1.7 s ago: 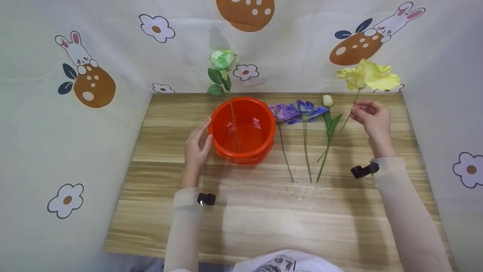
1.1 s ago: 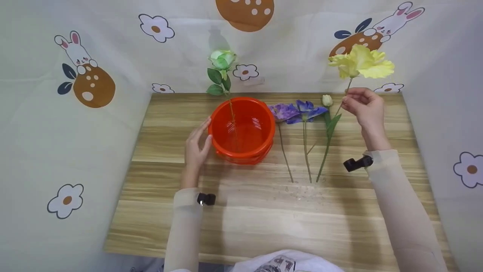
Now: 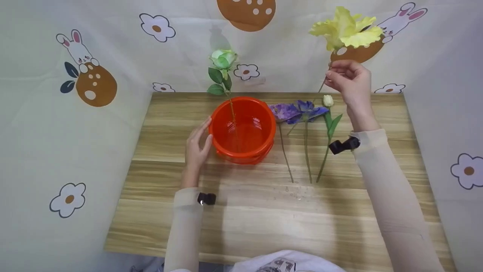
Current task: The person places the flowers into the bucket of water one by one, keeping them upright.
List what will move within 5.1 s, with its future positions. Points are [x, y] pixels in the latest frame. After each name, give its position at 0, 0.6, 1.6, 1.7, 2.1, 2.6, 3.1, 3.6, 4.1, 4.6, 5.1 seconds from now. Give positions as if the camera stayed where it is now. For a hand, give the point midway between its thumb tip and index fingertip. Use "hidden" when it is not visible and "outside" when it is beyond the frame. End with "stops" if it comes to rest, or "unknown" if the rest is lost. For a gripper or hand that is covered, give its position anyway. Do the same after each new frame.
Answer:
yellow flower: [335, 50] [316, 47] [282, 59] [280, 61] [273, 66] [263, 74] [252, 83] [245, 91] [242, 94] stops
right hand: [326, 71] [307, 70] [276, 80] [275, 82] [268, 87] [260, 94] [252, 101] [247, 109] stops

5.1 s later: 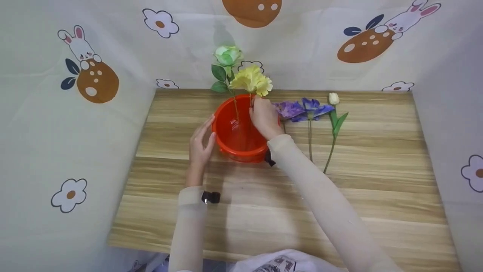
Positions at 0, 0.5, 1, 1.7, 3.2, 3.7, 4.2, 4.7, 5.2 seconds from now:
right hand: [249, 109] [246, 110] [248, 111] [252, 108] [287, 114] [305, 120] [323, 128] [331, 136] [334, 139]

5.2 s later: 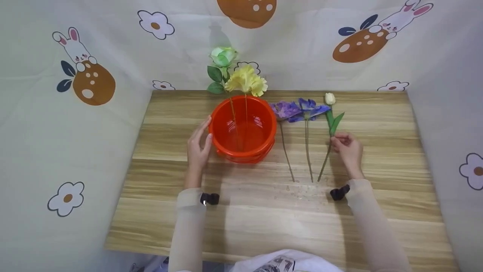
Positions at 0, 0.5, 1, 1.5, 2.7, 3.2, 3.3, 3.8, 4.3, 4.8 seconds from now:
white tulip: [331, 132] [331, 132] [335, 133] [334, 132] [345, 130] [346, 123] [346, 121] [339, 116] [329, 109] [312, 99]
right hand: [331, 139] [330, 143] [329, 144] [327, 144] [337, 139] [338, 131] [338, 129] [331, 124] [321, 117] [308, 106]

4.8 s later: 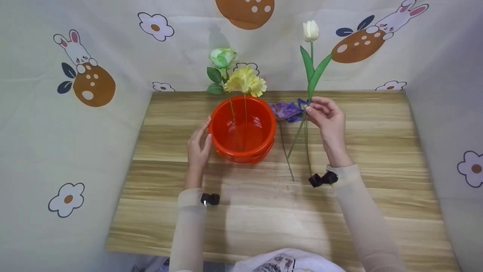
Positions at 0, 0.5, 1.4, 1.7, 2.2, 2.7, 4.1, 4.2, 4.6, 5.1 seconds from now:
white tulip: [309, 97] [299, 83] [269, 101] [265, 102] [261, 106] [257, 107] [249, 112] stops
right hand: [306, 106] [295, 92] [266, 107] [262, 109] [257, 113] [253, 115] [250, 119] [250, 118] [251, 115] [253, 114]

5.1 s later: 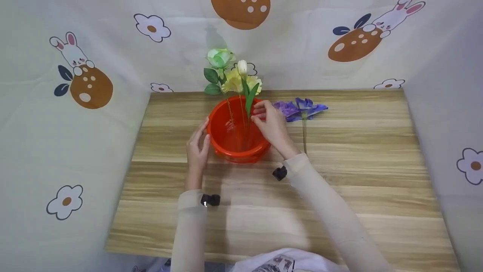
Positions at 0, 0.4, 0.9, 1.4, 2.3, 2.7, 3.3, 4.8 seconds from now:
blue iris flower: [304, 119] [304, 119] [304, 119] [304, 119] [304, 119] [304, 119] [304, 116] [306, 109]
right hand: [251, 114] [261, 111] [277, 109] [291, 114] [305, 127] [304, 132] [302, 134] [305, 128]

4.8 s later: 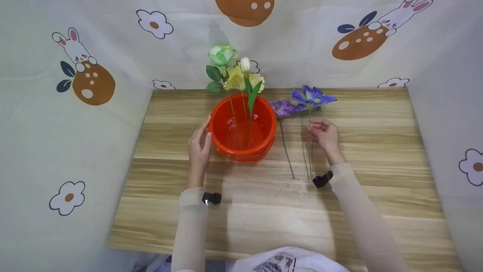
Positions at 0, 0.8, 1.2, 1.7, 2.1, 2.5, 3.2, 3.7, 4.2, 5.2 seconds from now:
blue iris flower: [310, 108] [312, 99] [313, 95] [312, 88] [310, 82] [307, 75] [299, 64] [290, 58] [283, 54] [274, 73]
right hand: [307, 127] [308, 120] [307, 116] [306, 110] [303, 104] [298, 98] [290, 86] [283, 81] [276, 77] [269, 90]

